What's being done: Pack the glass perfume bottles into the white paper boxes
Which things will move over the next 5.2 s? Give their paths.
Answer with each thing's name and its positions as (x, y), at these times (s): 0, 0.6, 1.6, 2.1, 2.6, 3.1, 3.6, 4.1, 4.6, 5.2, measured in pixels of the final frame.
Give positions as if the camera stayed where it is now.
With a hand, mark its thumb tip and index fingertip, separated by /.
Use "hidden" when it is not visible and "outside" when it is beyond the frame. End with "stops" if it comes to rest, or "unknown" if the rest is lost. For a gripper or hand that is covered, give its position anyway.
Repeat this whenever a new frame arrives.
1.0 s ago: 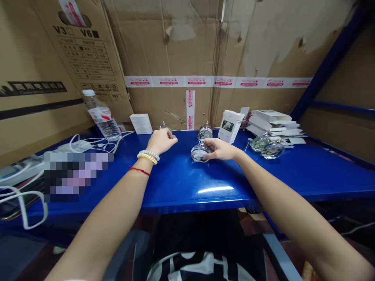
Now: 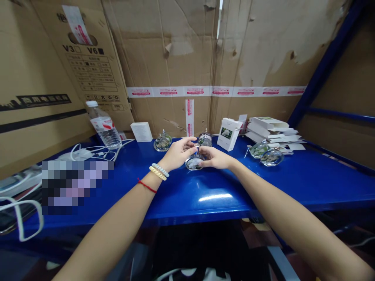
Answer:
round glass perfume bottle: hidden (194, 163) (196, 162) (199, 162) (199, 162) (199, 162) (199, 162) (197, 160) (212, 139) (210, 139)
silver perfume cap: (197, 148) (196, 152) (197, 151) (199, 151) (200, 151) (200, 151) (200, 150) (199, 149) (227, 127) (226, 130)
white perfume box with dark flower picture: (229, 134) (229, 134) (229, 134) (229, 134) (229, 133) (230, 115) (207, 124) (184, 139) (189, 144) (193, 152)
left hand: (197, 150)/(197, 141) (195, 154)/(194, 142) (196, 167)/(196, 154) (198, 171)/(193, 163) (185, 167)/(185, 154) (182, 143)/(183, 134) (205, 149)/(186, 122) (180, 158)/(171, 137) (184, 163)/(179, 134) (182, 165)/(198, 151)

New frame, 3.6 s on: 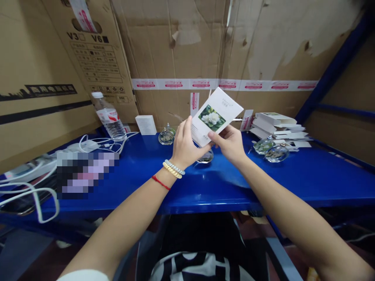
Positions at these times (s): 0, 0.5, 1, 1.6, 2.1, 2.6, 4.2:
round glass perfume bottle: (206, 158) (202, 154) (219, 133) (218, 133) (215, 137) (209, 142) (201, 146)
silver perfume cap: (205, 144) (204, 144) (234, 122) (234, 124) (231, 130) (223, 136) hidden
white perfume box with dark flower picture: (214, 118) (189, 132) (194, 137) (198, 146) stops
left hand: (211, 143)/(193, 115) (185, 152)/(176, 131) (189, 156)/(184, 128) (187, 159)/(203, 145) (199, 160)/(200, 145) (197, 161)/(199, 151) (189, 159)/(192, 154)
right hand: (210, 132)/(212, 128) (202, 161)/(201, 152) (216, 137)/(218, 131) (215, 139)/(217, 128) (211, 145)/(216, 133) (211, 149)/(208, 139) (212, 148)/(210, 149)

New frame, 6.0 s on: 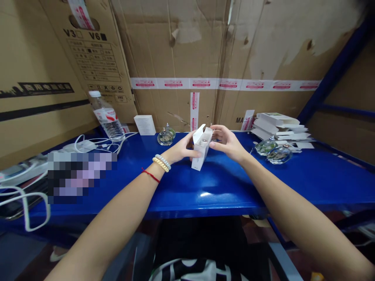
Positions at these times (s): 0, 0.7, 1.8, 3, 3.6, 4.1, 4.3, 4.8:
white perfume box with dark flower picture: (201, 148) (201, 147) (203, 150) (201, 152) stops
left hand: (203, 156)/(204, 129) (194, 139)/(203, 134) (204, 138)/(210, 137) (195, 139)/(198, 135) (194, 141)/(200, 138) (201, 147)/(202, 140) (200, 150)/(201, 140) (199, 141)/(201, 139)
right hand: (208, 145)/(209, 131) (209, 138)/(215, 133) (207, 138)/(212, 136) (205, 143)/(203, 136) (208, 143)/(204, 139) stops

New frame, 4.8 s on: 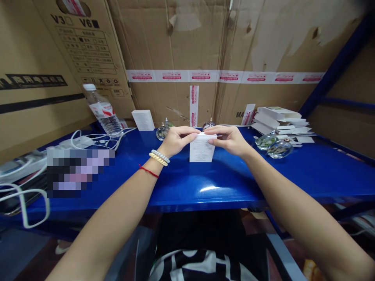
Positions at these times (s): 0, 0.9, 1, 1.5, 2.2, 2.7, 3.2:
left hand: (199, 135)/(201, 134) (200, 144)/(200, 137) (200, 144)/(200, 138) (200, 142)/(201, 137) (194, 136)/(201, 127) (204, 154)/(202, 133) (207, 160)/(204, 150)

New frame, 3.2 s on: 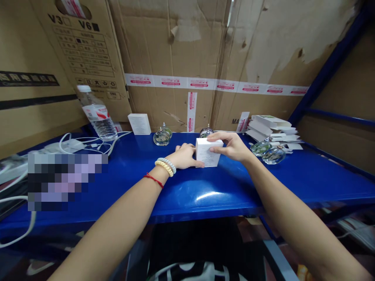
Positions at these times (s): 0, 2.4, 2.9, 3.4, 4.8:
white perfume box with dark flower picture: (208, 152) hidden hidden hidden (137, 126)
right hand: (209, 151)/(207, 142) (196, 160)/(193, 149) (197, 159)/(194, 148) (199, 153)/(197, 146) (270, 125)/(273, 125)

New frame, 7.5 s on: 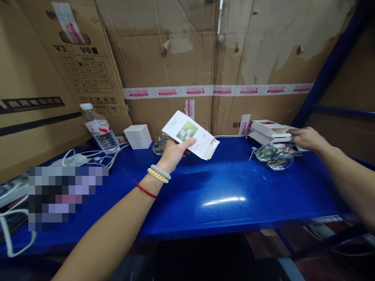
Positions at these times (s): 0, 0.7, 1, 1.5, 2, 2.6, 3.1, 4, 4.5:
white perfume box with light green flower picture: (190, 136) (184, 133) (170, 129) (190, 146) (201, 155) (202, 151) (191, 137) (186, 145) (186, 148)
white folded paper insert: (285, 132) (296, 80) (252, 68) (242, 113) (234, 122) (229, 147) (240, 152) stops
left hand: (196, 139)/(191, 138) (188, 137)/(185, 136) (175, 134)/(174, 128) (190, 152)/(187, 142) (191, 158)/(194, 149) (193, 157)/(195, 147) (197, 147)/(189, 138) (185, 136)/(186, 135) (181, 135)/(189, 137)
right hand: (294, 138)/(287, 136) (297, 100)/(305, 83) (257, 97)/(271, 74) (244, 120)/(256, 110) (241, 129)/(241, 124) (225, 148)/(231, 151) (205, 145)/(204, 137) (197, 173)/(193, 134) (199, 158)/(192, 144)

